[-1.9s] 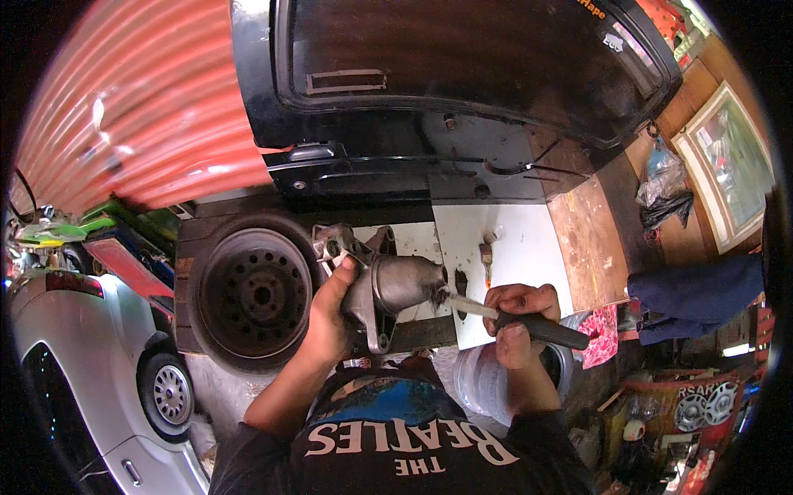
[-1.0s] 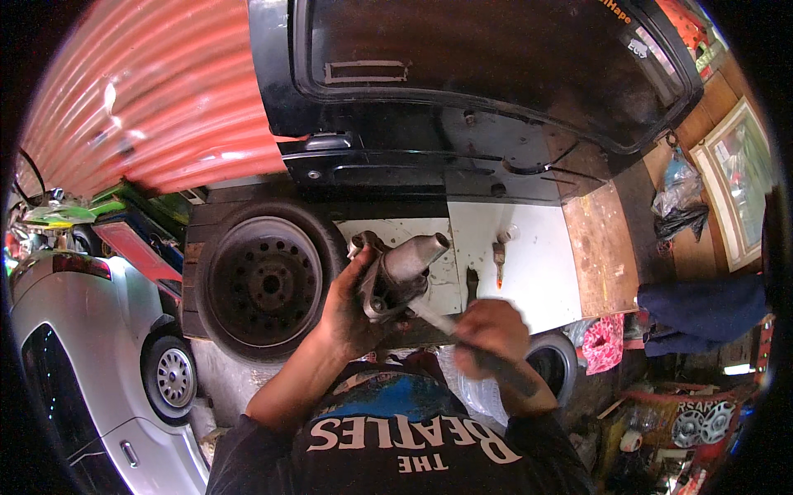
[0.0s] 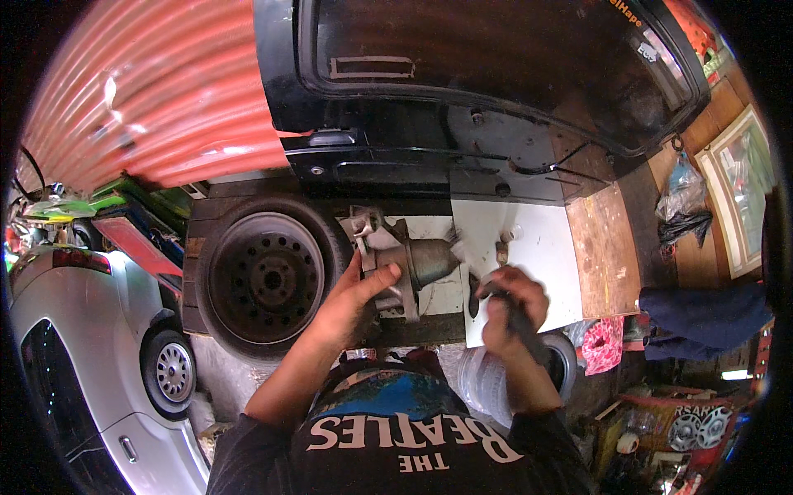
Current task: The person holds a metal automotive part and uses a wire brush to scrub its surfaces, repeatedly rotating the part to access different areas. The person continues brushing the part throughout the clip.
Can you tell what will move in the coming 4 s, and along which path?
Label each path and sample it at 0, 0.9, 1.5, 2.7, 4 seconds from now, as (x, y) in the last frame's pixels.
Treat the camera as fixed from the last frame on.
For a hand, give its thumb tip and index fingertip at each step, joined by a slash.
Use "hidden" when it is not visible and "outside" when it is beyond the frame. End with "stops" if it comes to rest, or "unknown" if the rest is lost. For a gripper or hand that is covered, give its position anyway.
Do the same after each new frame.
silver metal starter motor housing: (403, 261) (419, 249) (410, 257) (393, 276) (387, 255)
wire brush with black handle: (502, 303) (488, 299) (475, 333) (521, 319) (470, 340)
left hand: (393, 265)/(388, 247) (426, 276)/(392, 226) (423, 284)/(376, 224) (409, 306)/(361, 235) (402, 271)/(349, 221)
right hand: (489, 303)/(496, 276) (496, 296)/(483, 264) (451, 328)/(473, 318) (515, 324)/(530, 300) (453, 342)/(471, 324)

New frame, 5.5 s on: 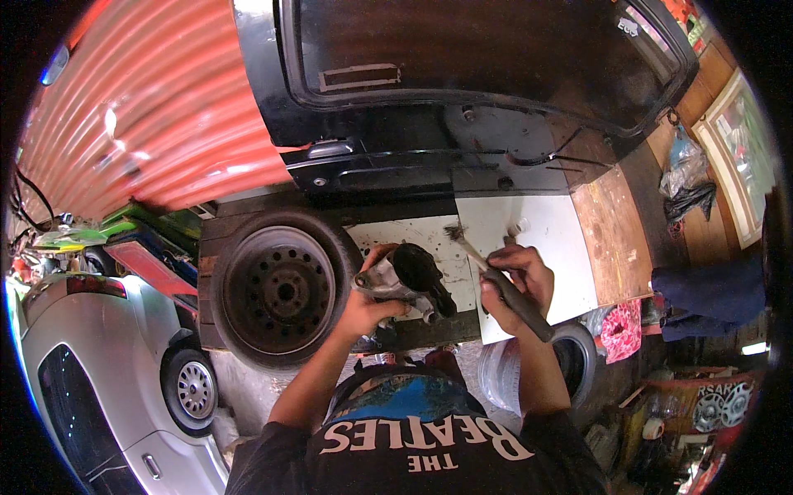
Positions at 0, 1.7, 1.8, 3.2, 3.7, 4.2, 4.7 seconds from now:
silver metal starter motor housing: (406, 278) (403, 280) (403, 280) (380, 260) (377, 255) (382, 269) (389, 291)
wire brush with black handle: (499, 283) (495, 293) (492, 298) (487, 314) (494, 298) (488, 308) (499, 310)
left hand: (404, 308)/(394, 249) (400, 312)/(401, 250) (399, 313)/(400, 250) (372, 297)/(381, 230) (381, 288)/(366, 221) (388, 280)/(364, 234) (380, 280)/(373, 262)
right hand: (478, 287)/(493, 266) (476, 296)/(487, 283) (476, 299)/(487, 287) (467, 318)/(482, 310) (470, 300)/(480, 294) (466, 300)/(476, 295) (471, 304)/(478, 302)

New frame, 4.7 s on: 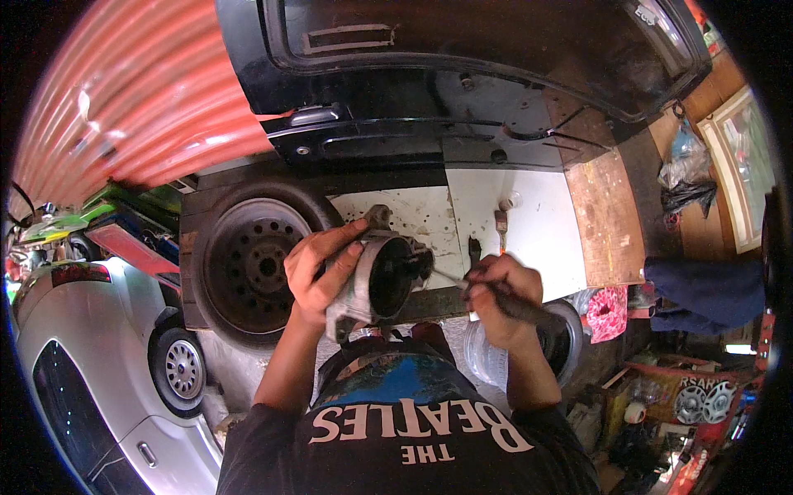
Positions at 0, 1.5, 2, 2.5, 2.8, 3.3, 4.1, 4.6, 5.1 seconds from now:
silver metal starter motor housing: (377, 275) (385, 235) (381, 238) (404, 249) (401, 244) (397, 237) (401, 238) (401, 237) (408, 246)
wire brush with black handle: (496, 298) (466, 288) (474, 288) (467, 277) (465, 272) (476, 250) (478, 262) (475, 276) (493, 224)
left hand: (366, 262)/(359, 242) (384, 260)/(369, 206) (377, 271)/(371, 213) (399, 277)/(388, 217) (399, 272)/(384, 216) (391, 265)/(377, 212) (385, 265)/(381, 210) (383, 260)/(381, 209) (393, 269)/(388, 214)
right hand: (466, 290)/(474, 288) (452, 276)/(456, 274) (460, 269)/(468, 270) (438, 274)/(454, 264) (435, 265)/(451, 258) (447, 244)/(459, 243) (452, 250)/(465, 248) (444, 256)/(460, 250) (472, 215)/(473, 207)

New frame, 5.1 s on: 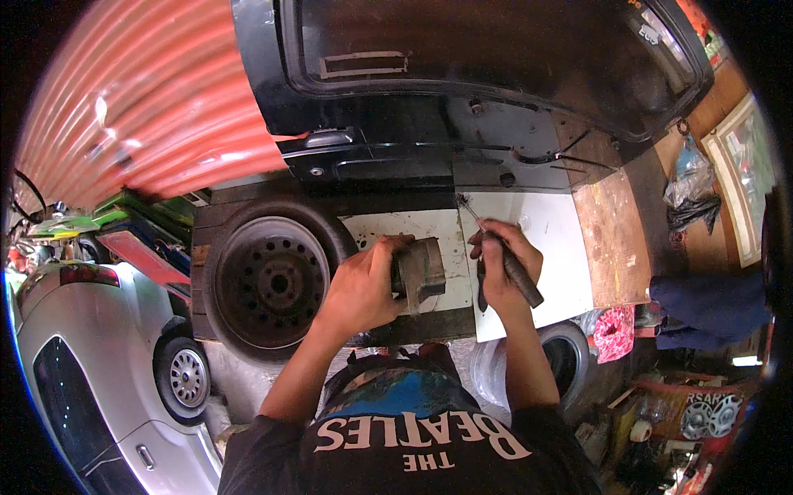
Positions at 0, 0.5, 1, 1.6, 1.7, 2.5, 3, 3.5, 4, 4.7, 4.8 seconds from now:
silver metal starter motor housing: (419, 270) (433, 277) (412, 226) (382, 215) (380, 214) (383, 215) (385, 214) (388, 215) (391, 213) (378, 207) (382, 206)
wire brush with black handle: (501, 250) (480, 263) (458, 242) (437, 243) (443, 231) (458, 237) (446, 244) (452, 244) (439, 277) (467, 256) (454, 250)
left hand: (404, 292)/(400, 239) (404, 296)/(423, 258) (374, 224)/(390, 210) (345, 198)/(377, 195) (342, 198)/(378, 197) (336, 199)/(371, 199) (341, 198)/(370, 188) (354, 205)/(374, 192) (374, 210)/(378, 183) (379, 220)/(372, 190) (381, 225)/(372, 193)
right hand: (481, 241)/(482, 233) (442, 305)/(469, 260) (413, 258)/(446, 233) (424, 240)/(427, 219) (425, 236)/(431, 219) (438, 229)/(442, 222) (426, 245)/(432, 235) (434, 235)/(435, 227) (428, 260)/(431, 254) (449, 245)/(453, 239) (448, 241)/(448, 236)

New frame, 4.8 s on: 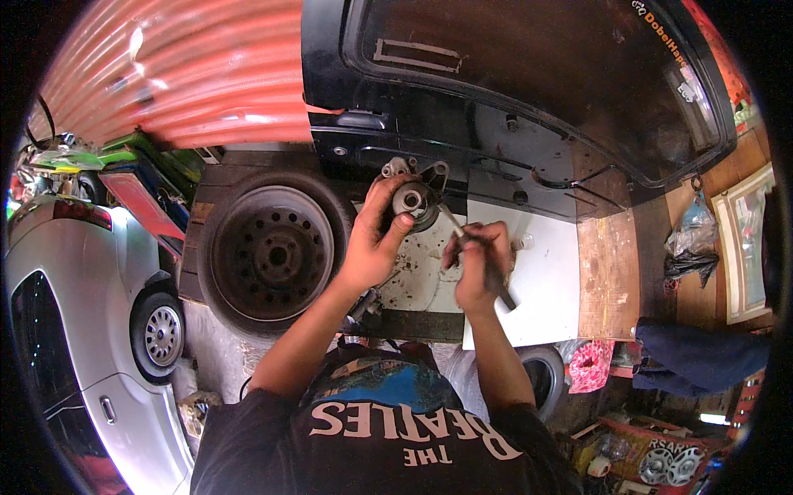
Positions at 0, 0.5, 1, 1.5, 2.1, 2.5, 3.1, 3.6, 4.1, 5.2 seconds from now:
silver metal starter motor housing: (415, 198) (418, 195) (407, 205) (388, 226) (383, 207) (379, 193) stops
wire brush with black handle: (477, 254) (489, 229) (477, 224) (454, 245) (470, 262) (482, 248) (474, 249) (487, 248) (473, 254) (494, 230)
left hand: (412, 215)/(407, 183) (424, 232)/(422, 184) (396, 214)/(339, 166) (359, 187)/(400, 202) (339, 176)/(396, 183) (330, 165)/(382, 162) (334, 163)/(393, 160) (325, 168)/(378, 162) (326, 167)/(377, 159) (329, 165)/(383, 165)
right hand: (474, 244)/(473, 240) (441, 236)/(469, 217) (450, 218)/(467, 206) (444, 247)/(446, 229) (461, 271)/(474, 254) (482, 241)/(482, 242) (475, 245)/(476, 245) (481, 240)/(482, 244) (473, 244)/(474, 247) (490, 225)/(496, 222)

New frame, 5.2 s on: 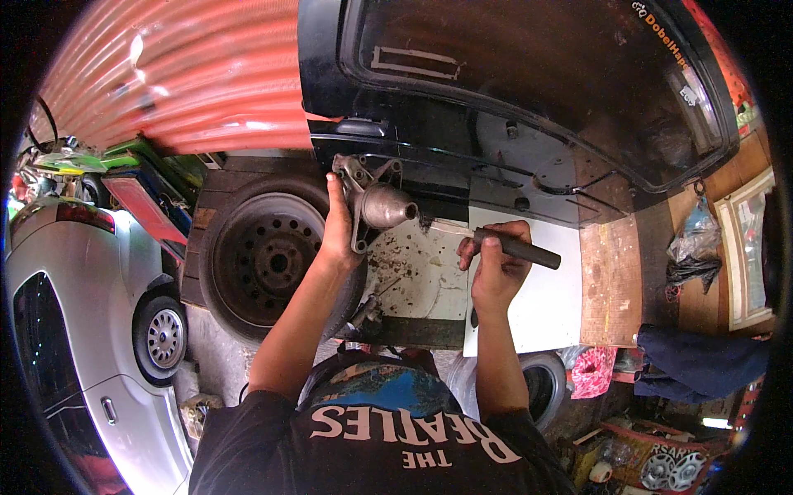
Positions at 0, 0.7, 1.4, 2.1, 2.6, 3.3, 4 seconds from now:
silver metal starter motor housing: (375, 204) (379, 206) (380, 205) (381, 212) (376, 215) (377, 221) (382, 217)
wire brush with black handle: (491, 240) (486, 235) (489, 239) (489, 251) (492, 257) stops
right hand: (487, 235)/(493, 232) (481, 227)/(492, 231) (486, 231)/(496, 238) (480, 240)/(488, 246) (475, 248)/(483, 253) (467, 257)/(476, 262) (485, 254)/(495, 257)

